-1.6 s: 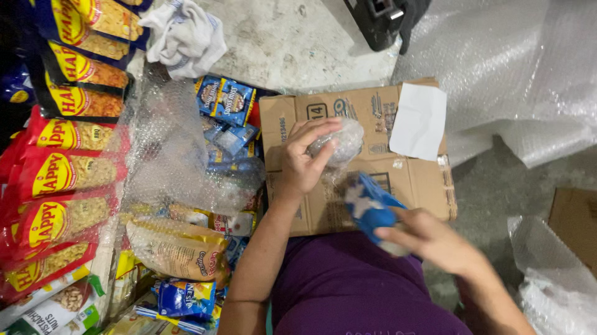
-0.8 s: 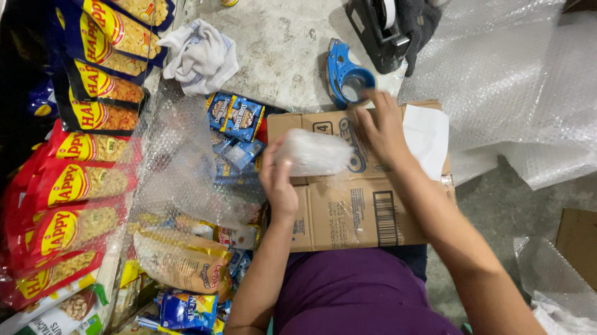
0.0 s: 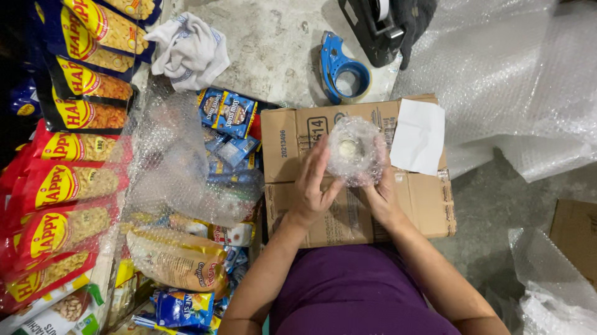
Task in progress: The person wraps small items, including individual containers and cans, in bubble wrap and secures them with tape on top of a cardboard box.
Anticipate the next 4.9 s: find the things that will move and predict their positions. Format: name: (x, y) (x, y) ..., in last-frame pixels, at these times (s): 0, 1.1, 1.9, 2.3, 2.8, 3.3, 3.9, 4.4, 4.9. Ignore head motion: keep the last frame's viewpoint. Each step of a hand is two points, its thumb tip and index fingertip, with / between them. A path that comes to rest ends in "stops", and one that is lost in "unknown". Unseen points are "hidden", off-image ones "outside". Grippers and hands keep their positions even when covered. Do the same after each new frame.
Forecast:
small bubble-wrapped container: (354, 152) (342, 157) (336, 153) (341, 159) (347, 170) (343, 175) (337, 143) (327, 148) (335, 153)
blue handheld tape dispenser: (343, 72) (343, 72) (343, 72) (343, 72) (345, 65) (388, 175) (373, 201) (403, 151) (336, 63)
left hand: (350, 176)/(328, 147) (339, 156)/(341, 145) (332, 156)/(330, 143) (339, 170)/(336, 160) (350, 181)/(340, 149) (367, 192)/(317, 129) (332, 140)/(335, 120) (322, 146)/(324, 124) (329, 156)/(332, 133)
right hand: (359, 178)/(380, 140) (349, 157)/(346, 146) (381, 212)/(365, 208) (350, 66)/(355, 61) (358, 33)/(361, 48) (422, 155)/(408, 184) (395, 211)/(384, 217) (408, 164)/(417, 175) (337, 83)/(338, 71)

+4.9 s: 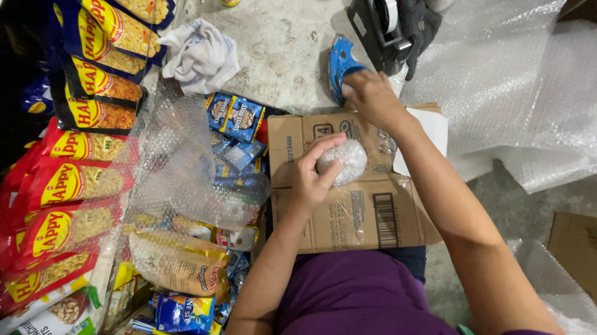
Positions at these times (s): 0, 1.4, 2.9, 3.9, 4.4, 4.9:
small bubble-wrapped container: (343, 161) (342, 159) (352, 169) (347, 165) (345, 167) (347, 163)
white paper label: (425, 137) (425, 137) (463, 131) (344, 207) (351, 201) (354, 192)
left hand: (337, 163)/(341, 141) (347, 179)/(335, 144) (347, 181)/(339, 159) (338, 175)/(331, 155) (341, 177)/(341, 164) (344, 177)/(346, 163)
right hand: (345, 91)/(346, 80) (349, 172)/(336, 154) (481, 124)/(487, 123) (358, 190)/(347, 173) (369, 169)/(355, 161) (362, 172)/(356, 153)

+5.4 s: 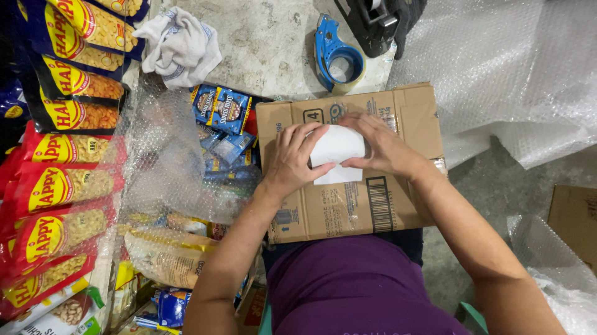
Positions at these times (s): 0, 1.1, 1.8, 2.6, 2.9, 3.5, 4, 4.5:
small bubble-wrapped container: (337, 145) (335, 136) (339, 131) (338, 133) (336, 133) (366, 174) outside hidden
white paper label: (338, 154) (334, 136) (337, 131) (337, 132) (334, 132) (367, 175) outside hidden
left hand: (332, 165)/(325, 127) (331, 148)/(320, 110) (336, 158)/(319, 118) (336, 158)/(320, 117) (334, 159)/(318, 118) (358, 202)/(354, 155) (341, 152)/(338, 135) (341, 153)/(341, 140)
right hand: (346, 164)/(339, 123) (348, 139)/(339, 107) (387, 14)/(390, 18) (354, 147)/(357, 153) (347, 147)/(359, 157) (391, 180)/(387, 135) outside (588, 97)/outside

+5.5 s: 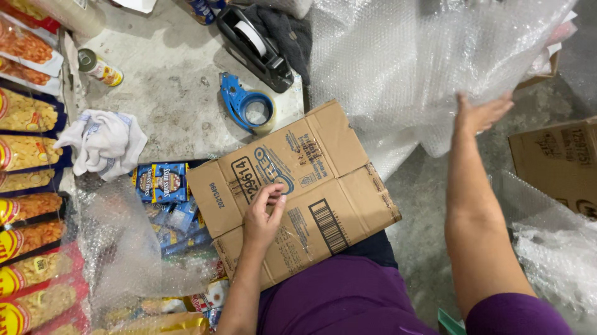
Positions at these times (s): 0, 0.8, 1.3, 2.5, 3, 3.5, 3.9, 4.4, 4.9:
large bubble wrap sheet: (424, 61) (403, 85) stops
cut bubble wrap sheet: hidden hidden (445, 152) (290, 215) (259, 208) (222, 201) (253, 204) (256, 187) (256, 179)
cut bubble wrap sheet: hidden hidden hidden outside (399, 181) (438, 261) stops
left hand: (284, 197)/(281, 186) (281, 199)/(279, 190) (290, 203)/(288, 194) (207, 219)/(208, 202) unknown
right hand: (453, 92)/(512, 90) (391, 93)/(384, 101) (479, 103)/(476, 98) (408, 128)/(408, 119) (508, 129)/(494, 124) unknown

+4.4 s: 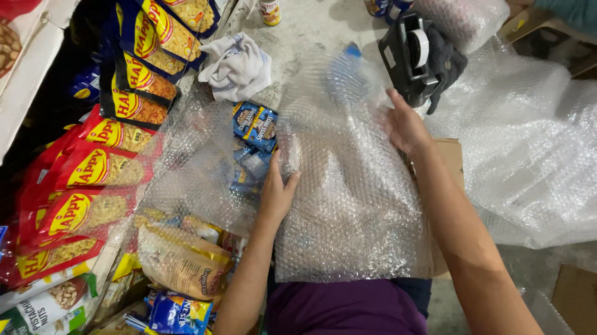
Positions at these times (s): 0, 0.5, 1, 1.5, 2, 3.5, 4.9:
cut bubble wrap sheet: (347, 172) (360, 164) (359, 174) (356, 174) (359, 177) (364, 180) (364, 180)
left hand: (298, 174)/(276, 150) (298, 168)/(280, 146) (299, 160)/(293, 155) (290, 159)/(284, 152) (346, 197)/(339, 168) (353, 202)/(348, 173) (355, 202)/(347, 170)
right hand: (394, 95)/(392, 90) (435, 111)/(451, 92) (426, 163)/(430, 158) (416, 159)/(428, 150) (449, 175)/(459, 163) (414, 141)/(420, 132) (414, 116)/(417, 98)

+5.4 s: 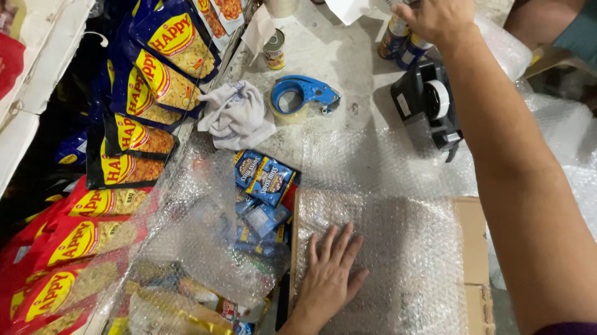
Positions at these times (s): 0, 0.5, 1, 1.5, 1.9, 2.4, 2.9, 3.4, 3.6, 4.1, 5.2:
pair of yellow-labeled cans: hidden (416, 50) (384, 259) (366, 303) (361, 296) (344, 277) (346, 277) (348, 279) stops
white shipping label with barcode: hidden hidden (374, 189) (420, 258) (426, 313) (499, 299) (554, 311) (556, 299) (509, 283) (487, 295) (493, 292)
left hand: (366, 271)/(357, 234) (366, 275)/(357, 235) (366, 259)/(354, 224) (361, 275)/(375, 261) (356, 272)/(366, 260) (336, 253)/(348, 246) (337, 253)/(349, 247) (337, 255)/(352, 250) (337, 255)/(351, 247) (339, 256)/(354, 250) (339, 259)/(353, 252)

